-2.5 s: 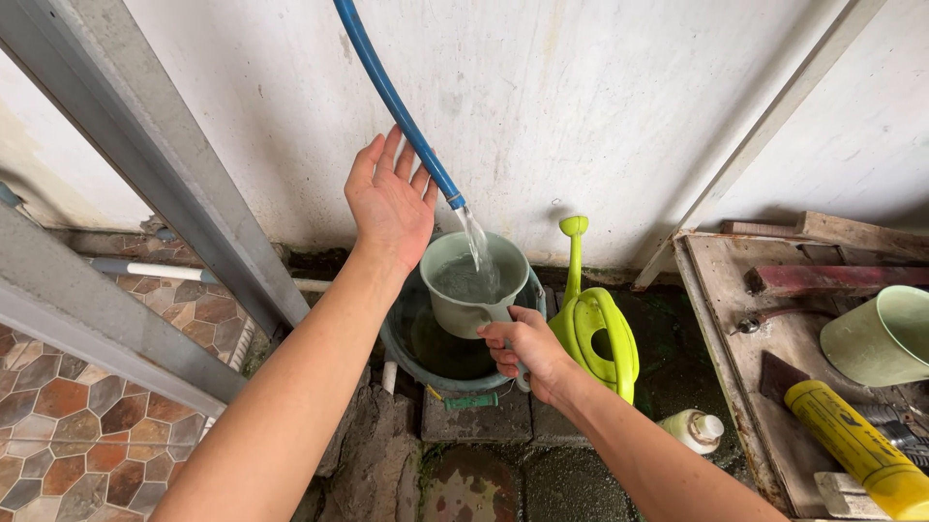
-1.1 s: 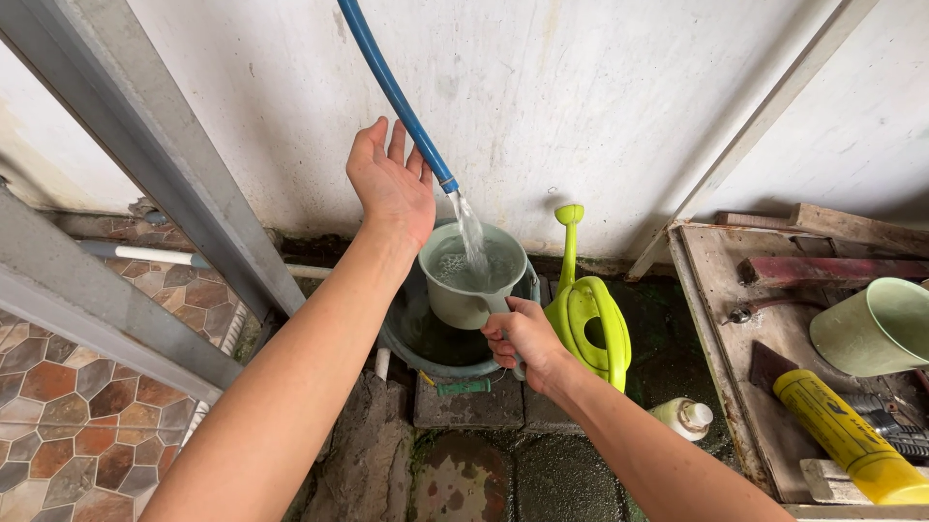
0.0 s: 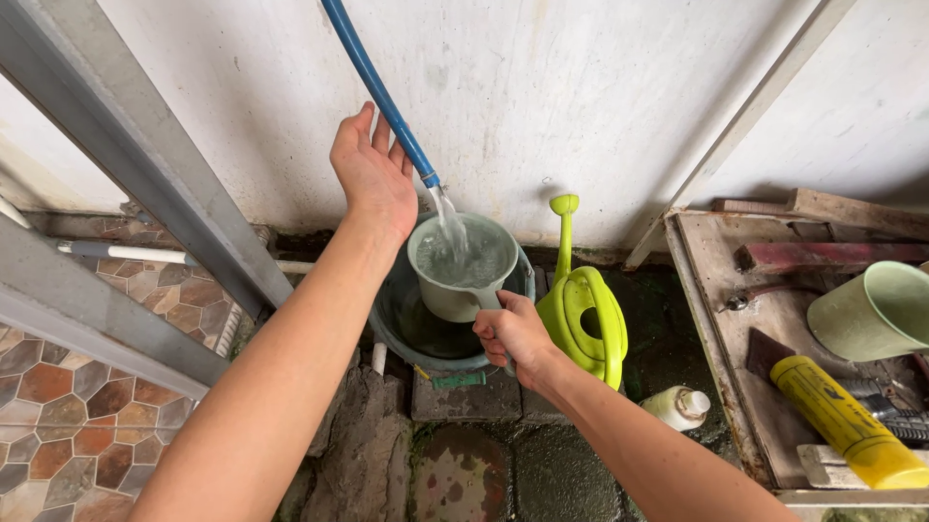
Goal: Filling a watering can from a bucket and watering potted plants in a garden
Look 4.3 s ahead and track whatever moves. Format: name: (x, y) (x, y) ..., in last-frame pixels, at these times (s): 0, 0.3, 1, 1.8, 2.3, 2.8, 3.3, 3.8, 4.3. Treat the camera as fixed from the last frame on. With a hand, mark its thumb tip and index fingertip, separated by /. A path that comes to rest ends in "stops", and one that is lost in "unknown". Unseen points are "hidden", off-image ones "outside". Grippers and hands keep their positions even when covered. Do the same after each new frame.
pale green water dipper: (462, 265) (452, 266) (437, 266) (484, 253) (642, 249) (708, 306) (663, 329) stops
left hand: (365, 109)/(368, 97) (394, 112)/(370, 96) outside (405, 130)/(351, 68) (601, 374)/(601, 364) (634, 358)/(608, 343) (608, 344)/(585, 339) (610, 348)/(585, 344) (611, 353)/(583, 347)
right hand: (477, 330)/(473, 308) (468, 334)/(469, 310) (452, 334)/(460, 321) (505, 330)/(496, 301) (659, 315)/(656, 300) (723, 375)/(717, 354) (688, 384)/(682, 393) (682, 384)/(682, 394) (680, 380)/(681, 392)

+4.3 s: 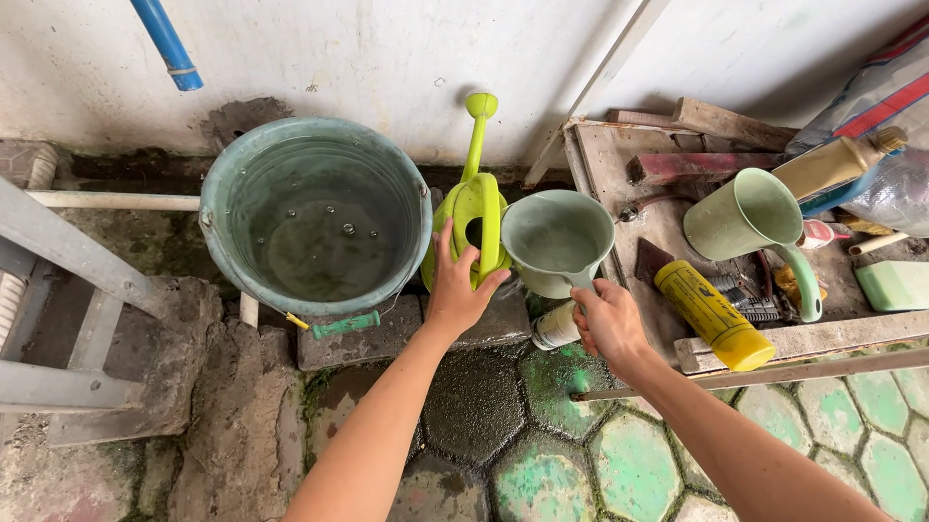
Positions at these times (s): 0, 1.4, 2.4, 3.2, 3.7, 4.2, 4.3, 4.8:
pale green water dipper: (556, 242) (555, 227) (553, 218) (550, 213) (552, 208) stops
right hand: (576, 291)/(576, 303) (568, 287)/(574, 297) (566, 281)/(578, 285) (560, 279)/(575, 281) (562, 275)/(577, 276) (559, 278)/(575, 276) stops

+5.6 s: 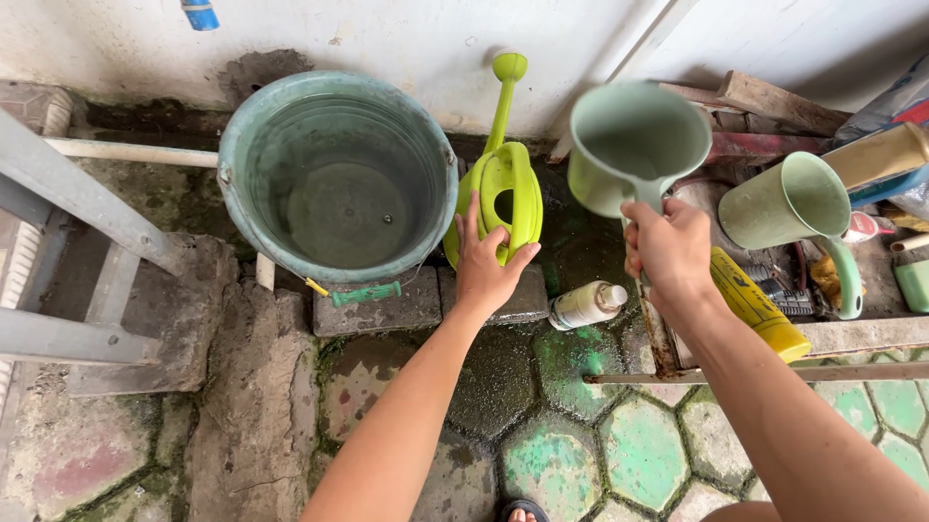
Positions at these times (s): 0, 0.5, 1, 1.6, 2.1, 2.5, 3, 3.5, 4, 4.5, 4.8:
pale green water dipper: (637, 146) (404, 96) (359, 98) (626, 179) (586, 186) (586, 173) (593, 157) (553, 120) (308, 148) (331, 162) (331, 162)
lime green watering can: (498, 203) (507, 177) (509, 175) (500, 203) (499, 204) (501, 201) (500, 204) (498, 207) (505, 202) (501, 209) (509, 201)
left hand: (536, 246)/(512, 250) (526, 238)/(509, 223) (536, 257)/(515, 252) (541, 253)/(496, 223) (543, 255)/(486, 201) (539, 259)/(487, 203) (539, 258)/(486, 203) (537, 256)/(485, 201) (488, 249)/(466, 225) (487, 251)/(464, 224) (525, 279)/(490, 255)
right hand: (630, 208)/(631, 212) (459, 220)/(459, 210) (429, 190)/(424, 196) (642, 234)/(634, 244) (596, 264)/(604, 266) (578, 262)/(591, 261) (578, 263)/(587, 260) (547, 245)/(554, 237) (378, 232)/(401, 216) (515, 185)/(522, 185) (534, 193)/(529, 202)

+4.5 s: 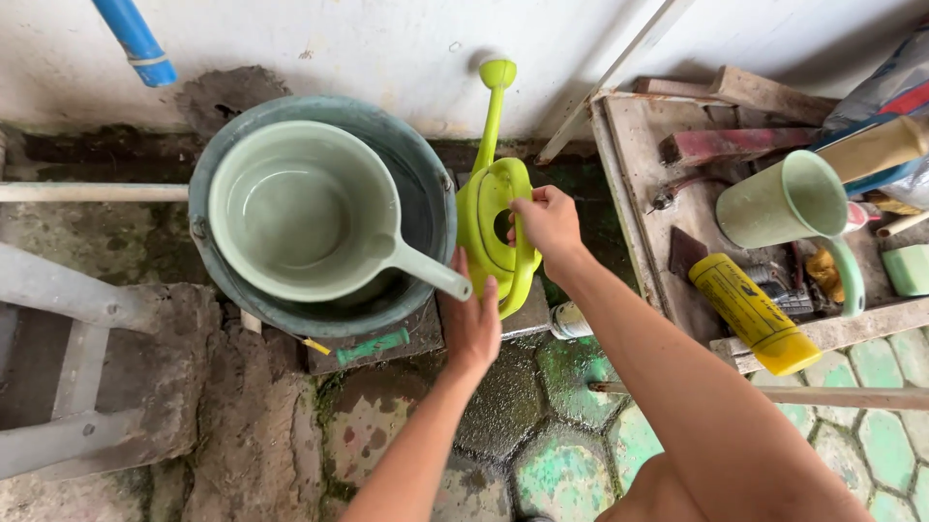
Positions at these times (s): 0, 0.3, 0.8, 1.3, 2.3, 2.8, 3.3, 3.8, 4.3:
lime green watering can: (498, 229) (508, 222) hidden hidden hidden hidden hidden outside outside
left hand: (488, 278)/(460, 248) (536, 317)/(493, 286) unknown
right hand: (512, 204)/(519, 202) (534, 213)/(528, 222) unknown

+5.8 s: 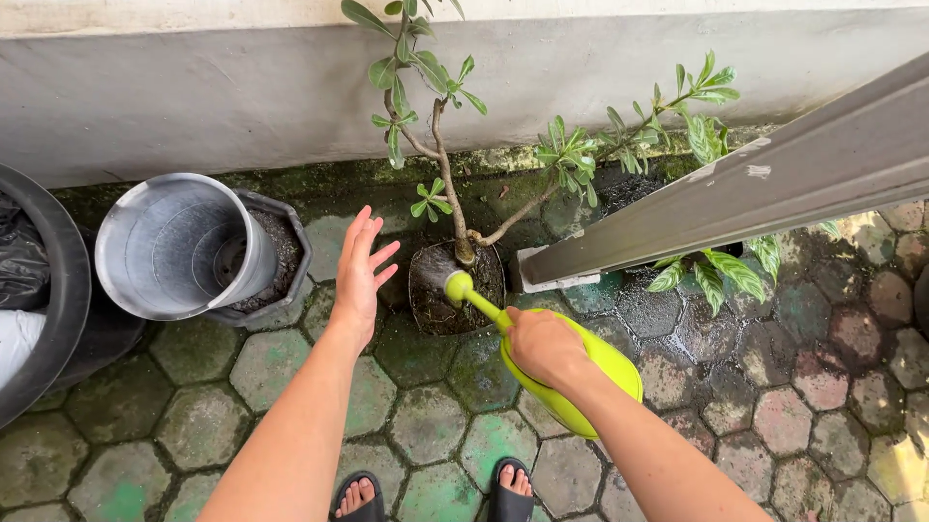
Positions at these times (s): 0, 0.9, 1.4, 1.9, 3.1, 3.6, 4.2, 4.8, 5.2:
lime green watering can: (576, 374) (592, 373) (545, 400) (545, 364) (549, 404) (534, 373) (542, 404) (532, 422) (541, 416)
left hand: (370, 224)/(367, 209) (371, 234)/(371, 219) (379, 237)/(377, 224) (367, 239)/(344, 236) (370, 250)/(324, 248) (397, 281)/(387, 306) (385, 246)/(386, 239) (371, 247)/(376, 241) (369, 248)/(375, 243)
right hand: (513, 327)/(509, 315) (545, 298)/(551, 307) (501, 327)/(509, 325) (509, 298)/(513, 289) (501, 332)/(502, 334) (512, 316)/(507, 301) (536, 364)/(530, 336) (510, 367)/(512, 345) (525, 382)/(517, 350)

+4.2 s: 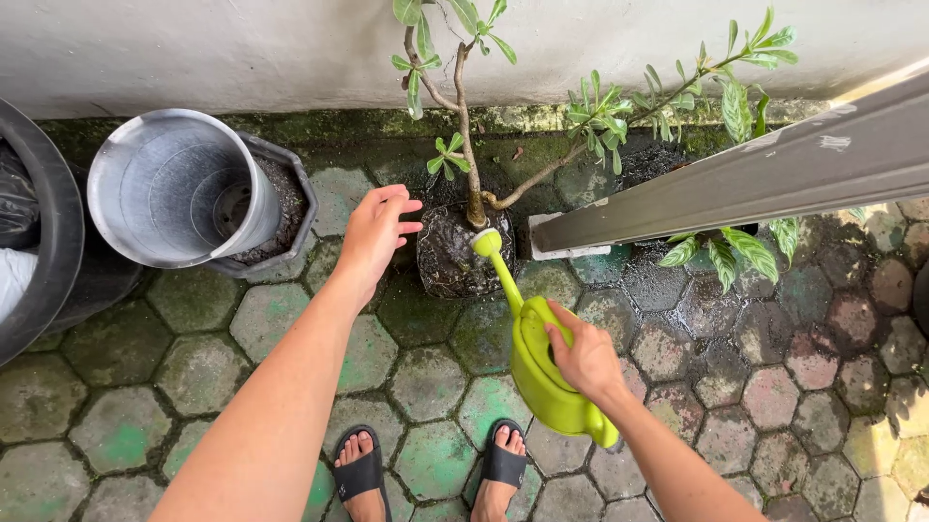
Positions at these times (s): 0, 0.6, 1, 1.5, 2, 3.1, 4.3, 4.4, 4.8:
lime green watering can: (553, 371) (541, 388) (553, 383) (555, 378) (555, 400) (544, 372) (535, 350) (534, 356) (560, 400)
left hand: (405, 200)/(404, 193) (389, 200)/(393, 194) (387, 201)/(391, 197) (392, 204)/(395, 200) (387, 209)/(390, 205) (395, 206)/(397, 203) (389, 206)/(390, 204) (388, 205)/(389, 203) (392, 198)/(395, 197)
right hand: (550, 332)/(545, 303) (523, 333)/(524, 311) (539, 349)/(531, 317) (551, 354)/(552, 317) (538, 351)/(537, 326) (541, 332)/(538, 313) (536, 309)/(526, 284) (546, 308)/(539, 290) (544, 339)/(536, 329)

